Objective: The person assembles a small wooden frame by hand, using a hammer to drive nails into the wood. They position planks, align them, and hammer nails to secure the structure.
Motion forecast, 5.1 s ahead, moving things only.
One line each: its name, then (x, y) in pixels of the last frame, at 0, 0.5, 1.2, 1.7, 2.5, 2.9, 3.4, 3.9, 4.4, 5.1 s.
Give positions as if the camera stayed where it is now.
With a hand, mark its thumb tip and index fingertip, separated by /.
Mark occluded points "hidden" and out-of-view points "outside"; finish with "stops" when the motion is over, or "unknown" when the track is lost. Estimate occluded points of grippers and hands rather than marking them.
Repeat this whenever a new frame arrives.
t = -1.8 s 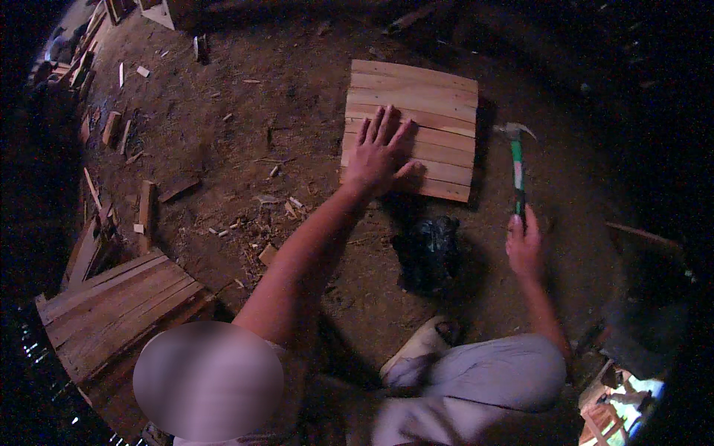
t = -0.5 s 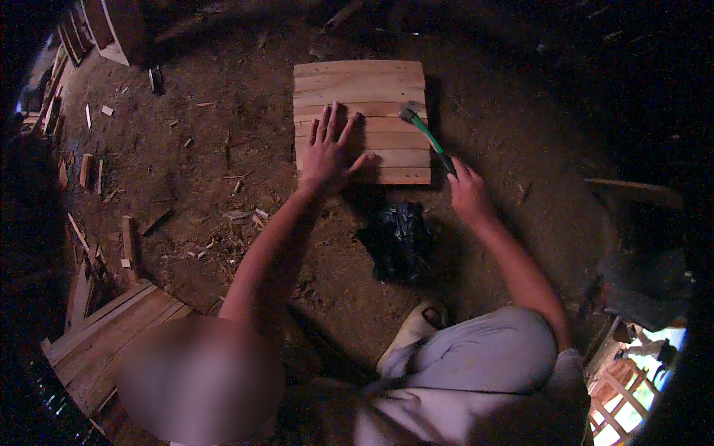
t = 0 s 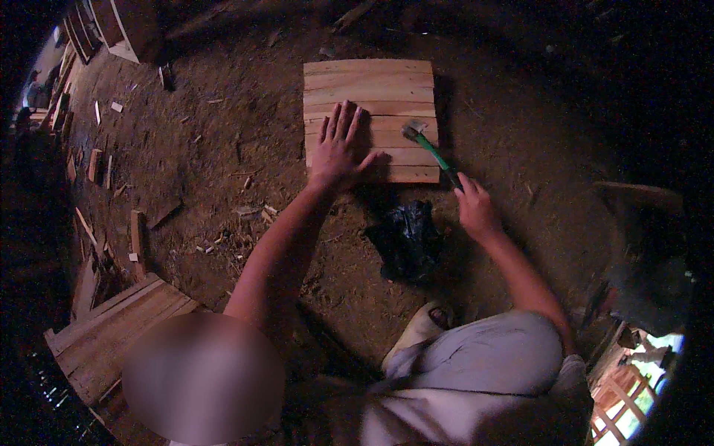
green-handled claw hammer: (434, 153) (432, 153) (496, 181) (501, 229) stops
right hand: (459, 191)/(461, 173) (458, 189)/(459, 172) (498, 210)/(505, 197) (436, 232)/(438, 225) (404, 263)/(398, 255) (415, 267)/(411, 268) (410, 272)/(408, 271) (464, 198)/(459, 192) (431, 106)/(427, 94) (416, 105)/(420, 100)

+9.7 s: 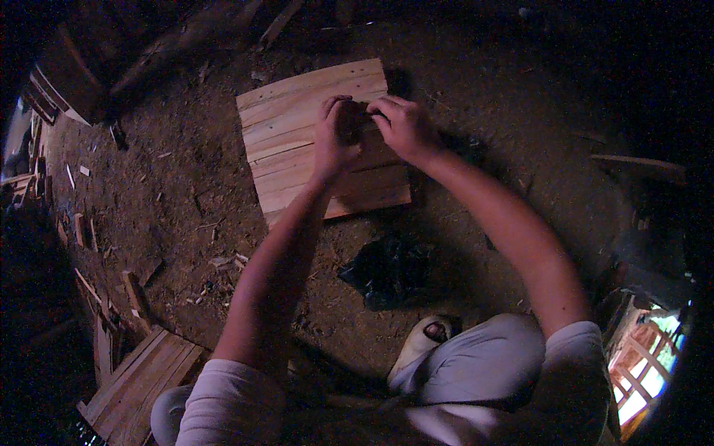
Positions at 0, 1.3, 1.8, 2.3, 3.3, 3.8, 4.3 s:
green-handled claw hammer: (489, 242) (476, 186) (441, 142) (418, 142) (419, 146) (446, 151) (430, 173)
left hand: (357, 133)/(356, 106) (367, 124)/(365, 116) (361, 124)/(356, 113) (365, 125)/(363, 118) (365, 124)/(366, 118) (357, 132)/(367, 116) (334, 108)/(335, 87)
right hand: (373, 115)/(372, 108) (482, 218)/(493, 208) (463, 193)/(468, 174) (449, 187)/(454, 170) (444, 189)/(451, 175) (457, 200)/(464, 187) (447, 214)/(453, 198)

